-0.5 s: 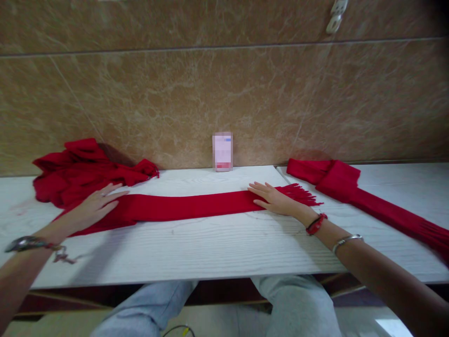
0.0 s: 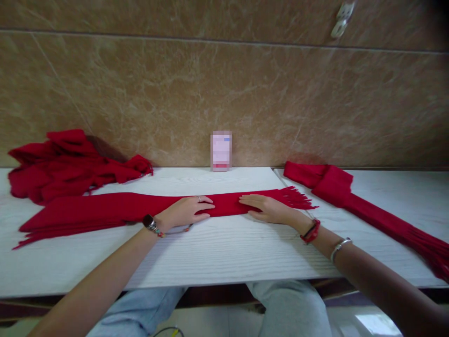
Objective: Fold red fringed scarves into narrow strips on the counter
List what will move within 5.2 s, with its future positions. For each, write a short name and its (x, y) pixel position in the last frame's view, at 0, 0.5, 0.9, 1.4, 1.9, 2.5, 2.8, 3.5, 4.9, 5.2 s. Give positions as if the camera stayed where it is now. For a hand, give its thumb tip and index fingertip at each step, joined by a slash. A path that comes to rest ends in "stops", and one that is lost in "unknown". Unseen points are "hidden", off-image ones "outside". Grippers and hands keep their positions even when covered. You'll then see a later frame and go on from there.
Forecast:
red fringed scarf: (172, 204) (169, 204) (169, 204) (168, 203) (169, 204) (167, 205) (169, 206) (174, 205) (162, 207) (162, 201)
left hand: (210, 214)/(216, 208) (204, 211)/(209, 208) (204, 211)/(208, 211) (203, 208)/(207, 207) (204, 217)/(209, 217) (210, 222)/(222, 215) (205, 208)/(214, 198) (205, 211)/(211, 199) (201, 212)/(208, 199) (190, 210)/(198, 198)
right hand: (249, 212)/(238, 203) (254, 207)/(243, 204) (253, 204)/(245, 201) (254, 202)/(246, 200) (254, 214)/(242, 212) (258, 236)/(240, 217) (239, 207)/(233, 190) (285, 199)/(279, 190) (239, 205)/(235, 198) (265, 197)/(262, 198)

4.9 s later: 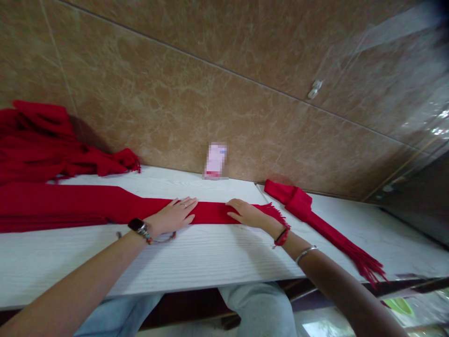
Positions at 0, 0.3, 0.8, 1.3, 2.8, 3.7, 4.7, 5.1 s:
red fringed scarf: (151, 208) (152, 201) (171, 206) (172, 207) (161, 208) (160, 209) (152, 209) (148, 210)
left hand: (193, 217)/(199, 205) (181, 214)/(189, 202) (214, 223)/(219, 211) (212, 223)/(216, 211) (212, 224)/(216, 212) (212, 224)/(216, 212) (212, 224)/(213, 209) (190, 215)/(190, 202)
right hand: (229, 213)/(225, 206) (251, 208)/(247, 209) (260, 207)/(255, 209) (277, 209)/(272, 211) (283, 210)/(280, 214) (274, 222)/(268, 215) (247, 209)/(243, 197) (204, 215)/(202, 203)

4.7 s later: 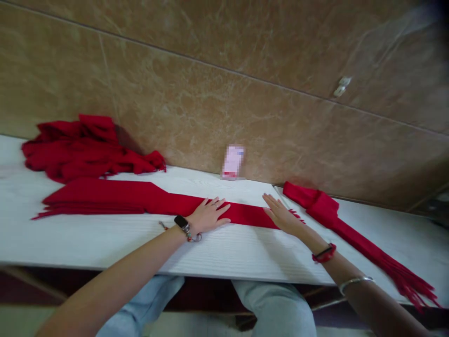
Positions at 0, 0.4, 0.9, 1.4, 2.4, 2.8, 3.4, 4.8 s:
red fringed scarf: (175, 203) (172, 204) (191, 208) (185, 206) (185, 208) (200, 209) (202, 211) (198, 207)
left hand: (229, 221)/(230, 206) (209, 210)/(209, 199) (183, 201)/(186, 190) (152, 211)/(157, 208) (142, 216)/(150, 214) (194, 212)/(198, 200) (195, 215)/(199, 202) (193, 212)/(195, 198)
right hand: (264, 209)/(260, 197) (221, 212)/(219, 201) (219, 222)/(210, 211) (222, 219)/(213, 217) (231, 225)/(217, 223) (228, 233)/(214, 223) (221, 223)/(211, 210) (274, 213)/(268, 206)

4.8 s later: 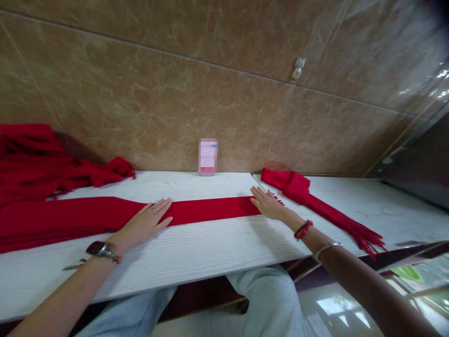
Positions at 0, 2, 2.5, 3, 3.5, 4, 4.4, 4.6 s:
red fringed scarf: (175, 212) (162, 217) (164, 218) (162, 218) (172, 216) stops
left hand: (171, 218)/(172, 202) (35, 221)/(10, 224) unknown
right hand: (253, 202)/(248, 196) (185, 218)/(177, 209) (184, 218)/(177, 211) stops

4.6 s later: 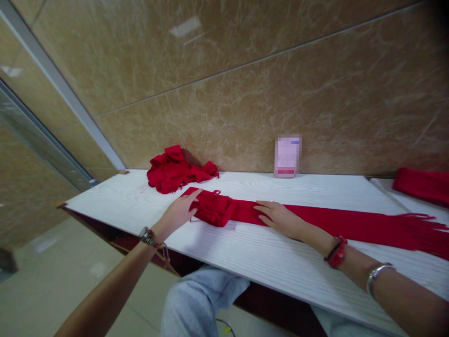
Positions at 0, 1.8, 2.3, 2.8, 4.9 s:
red fringed scarf: (246, 212) (252, 205) (250, 208) (244, 209) (241, 208)
left hand: (194, 208)/(201, 190) (193, 198)/(188, 196) unknown
right hand: (259, 216)/(252, 209) (274, 195)/(275, 178) (273, 202)/(274, 191) (273, 201)/(273, 190) (216, 211)/(216, 196)

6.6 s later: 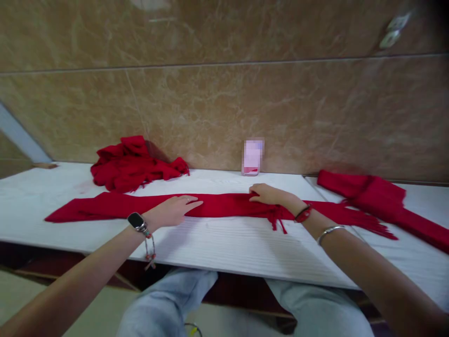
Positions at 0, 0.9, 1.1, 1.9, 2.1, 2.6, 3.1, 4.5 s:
red fringed scarf: (214, 205) (220, 199) (208, 200) (208, 204) (211, 204) (216, 201) (243, 208) (232, 203)
left hand: (182, 211)/(202, 203) (205, 205)/(211, 189) (187, 206)/(195, 193) unknown
right hand: (250, 199)/(250, 198) (300, 199)/(298, 199) (285, 200)/(284, 200) (301, 199)/(298, 199) (299, 205)/(294, 201) (304, 209)/(298, 200) (312, 201)/(301, 193) (312, 215)/(307, 212)

